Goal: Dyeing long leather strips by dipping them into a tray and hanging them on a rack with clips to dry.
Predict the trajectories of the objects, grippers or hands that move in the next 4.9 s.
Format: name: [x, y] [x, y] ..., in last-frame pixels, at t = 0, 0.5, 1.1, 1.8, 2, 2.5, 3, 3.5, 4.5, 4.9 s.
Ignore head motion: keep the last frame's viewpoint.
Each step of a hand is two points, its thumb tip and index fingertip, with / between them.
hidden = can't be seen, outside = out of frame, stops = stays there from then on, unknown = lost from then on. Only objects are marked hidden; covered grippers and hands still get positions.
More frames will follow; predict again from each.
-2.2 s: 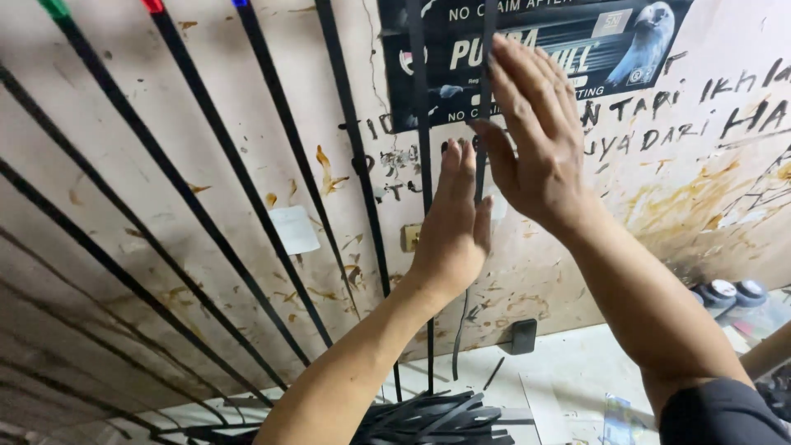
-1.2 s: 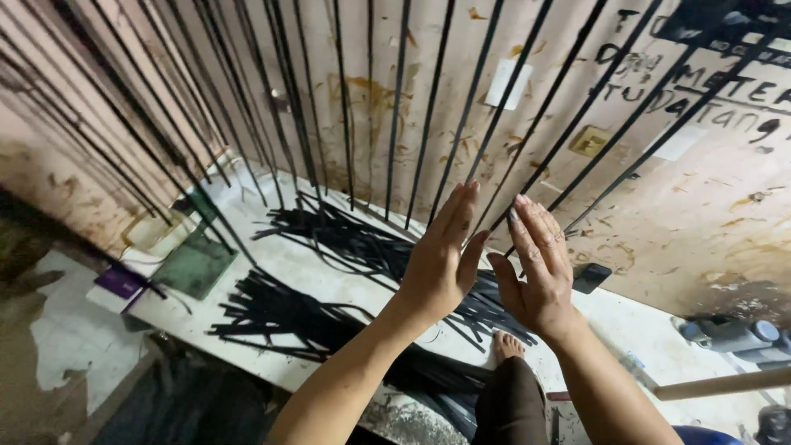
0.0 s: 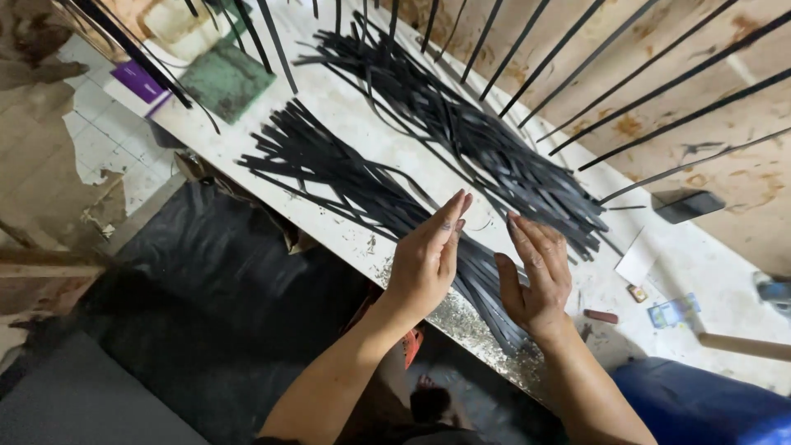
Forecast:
long black leather strip: hidden hidden hidden hidden hidden hidden hidden [522, 313] [590, 368] [616, 394]
left hand: [462, 227]/[469, 195] [487, 352]/[494, 342] [506, 425]/[495, 433] [501, 399]/[506, 393] [504, 369]/[514, 361] [497, 317]/[511, 305] [508, 303]/[520, 291] [528, 299]/[540, 294] [603, 379]/[605, 375] [621, 391]/[624, 393]
right hand: [496, 251]/[506, 224] [512, 363]/[520, 357] [520, 403]/[527, 406] [511, 354]/[514, 354] [501, 330]/[502, 328] [476, 293]/[482, 284] [472, 292]/[479, 281] [534, 322]/[534, 314] [600, 378]/[603, 363] [625, 401]/[620, 397]

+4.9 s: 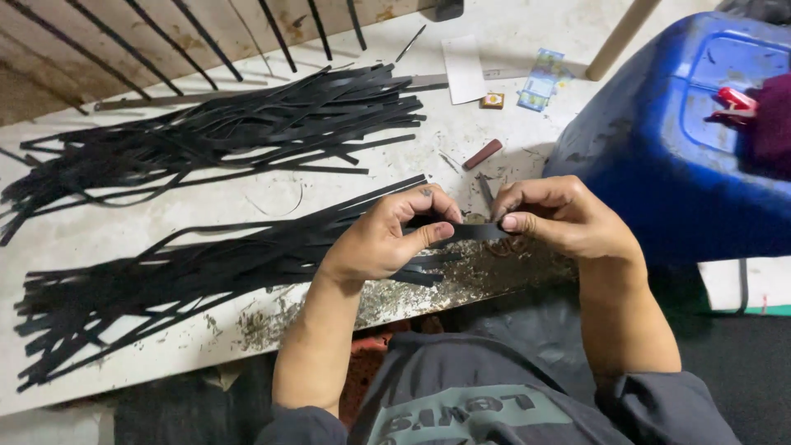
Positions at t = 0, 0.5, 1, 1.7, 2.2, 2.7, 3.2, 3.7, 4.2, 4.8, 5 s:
long black leather strip: [472, 231] [619, 197] outside [694, 138] [699, 147] [702, 146] outside outside outside outside [700, 88]
left hand: [456, 224]/[464, 223] [597, 176]/[595, 186] outside outside outside outside outside outside outside outside outside
right hand: [500, 224]/[492, 226] [652, 208]/[638, 205] outside outside outside outside outside outside outside outside outside

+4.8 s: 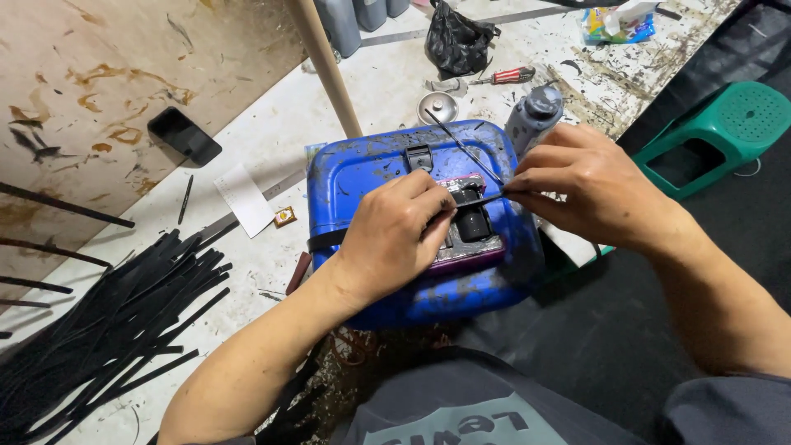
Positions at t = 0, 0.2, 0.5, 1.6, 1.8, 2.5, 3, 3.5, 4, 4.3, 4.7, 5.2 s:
long black leather strip: [476, 201] [334, 240] [474, 204] [479, 205] [474, 207] [475, 207] [475, 208] [479, 209] [486, 207] [466, 209] [492, 206] [480, 209]
left hand: [449, 213]/[446, 212] [454, 215]/[451, 213] [450, 215]/[447, 217] [451, 216]/[453, 210] [452, 214]/[449, 214] [456, 217]/[455, 205] [453, 216]/[453, 197] [452, 218]/[451, 202] [450, 216]/[449, 205] [452, 214]/[451, 209] stops
right hand: [510, 198]/[503, 191] [478, 209]/[471, 199] [504, 200]/[507, 197] [513, 204]/[516, 200] [494, 210]/[494, 200] [494, 207]/[501, 198] [502, 207]/[507, 202] [509, 210]/[513, 205] [521, 209]/[528, 201] [483, 215]/[482, 207] [531, 212]/[536, 204] [510, 212]/[516, 205]

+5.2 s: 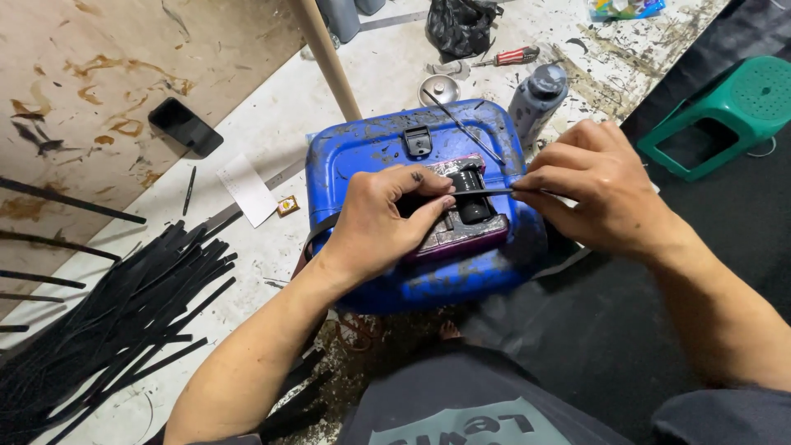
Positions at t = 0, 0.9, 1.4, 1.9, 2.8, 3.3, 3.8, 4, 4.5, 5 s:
right hand: [513, 195]/[519, 188] [487, 193]/[490, 185] [488, 198]/[489, 188] [483, 198]/[492, 187] [496, 205]/[498, 185] [488, 203]/[493, 187] [479, 197]/[488, 187] [511, 193]/[520, 185] [514, 192]/[524, 187] [518, 191]/[528, 186]

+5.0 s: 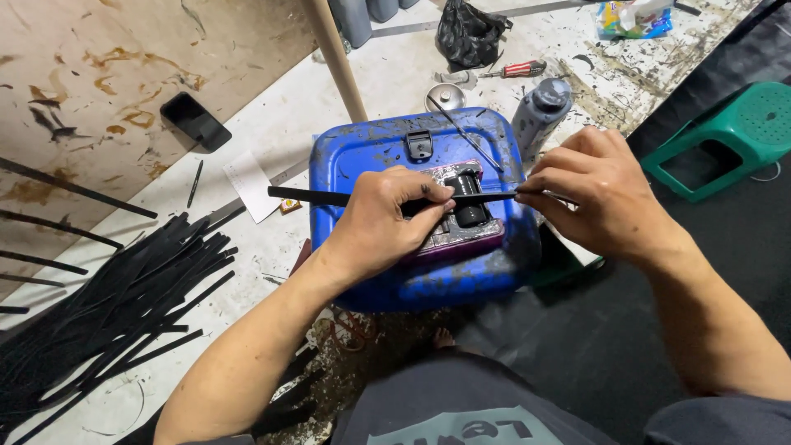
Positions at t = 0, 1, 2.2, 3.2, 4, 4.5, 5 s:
long black leather strip: [482, 198] [481, 197] [472, 199] [475, 199] [507, 193] [524, 188] [529, 183]
left hand: [451, 203]/[449, 203] [452, 203]/[446, 207] [455, 206]/[451, 208] [453, 207]/[453, 207] [471, 183]/[479, 183] [480, 178]/[499, 170] [484, 187]/[503, 163]
right hand: [515, 199]/[525, 194] [511, 202]/[517, 195] [491, 198]/[498, 195] [494, 201]/[503, 195] [536, 188]/[552, 188] [555, 184]/[575, 184] [555, 179]/[590, 186]

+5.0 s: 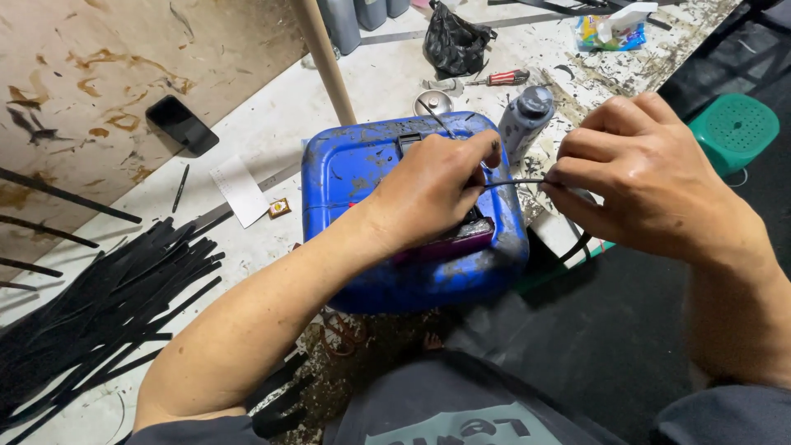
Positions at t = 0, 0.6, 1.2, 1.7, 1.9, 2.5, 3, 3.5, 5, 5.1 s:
long black leather strip: [517, 182] [516, 180] [559, 189] [572, 246] [570, 271] [493, 390] outside outside outside outside
left hand: [474, 186]/[491, 163] [471, 187]/[488, 162] [507, 188]/[527, 174] [581, 259]/[567, 278] [575, 282]/[569, 301] [489, 437]/outside outside outside outside outside
right hand: [541, 178]/[574, 184] [534, 182]/[570, 187] [587, 198]/[623, 216] [594, 273]/[604, 282] [595, 300]/[603, 300] [544, 375]/[524, 394] outside outside outside outside

